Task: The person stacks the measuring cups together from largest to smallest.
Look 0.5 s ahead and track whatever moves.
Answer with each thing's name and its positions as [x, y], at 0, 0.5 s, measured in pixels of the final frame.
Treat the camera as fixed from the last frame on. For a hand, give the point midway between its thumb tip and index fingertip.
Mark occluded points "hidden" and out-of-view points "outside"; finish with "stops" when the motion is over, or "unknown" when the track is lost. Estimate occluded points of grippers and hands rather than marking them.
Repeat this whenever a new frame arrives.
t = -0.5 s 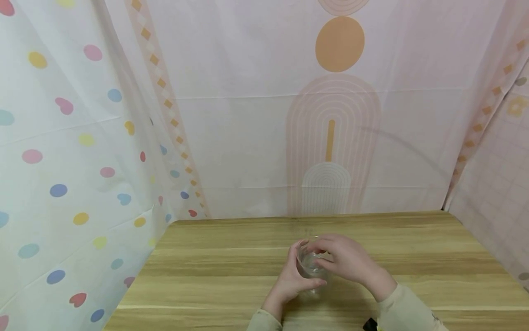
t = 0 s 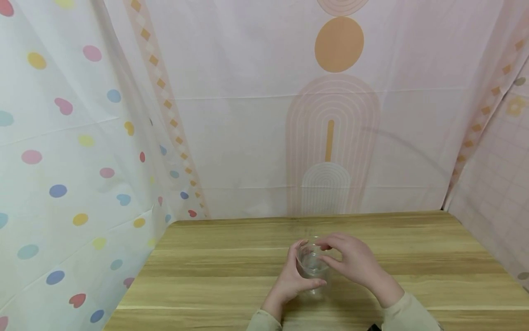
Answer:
right hand: [305, 249] [316, 248]

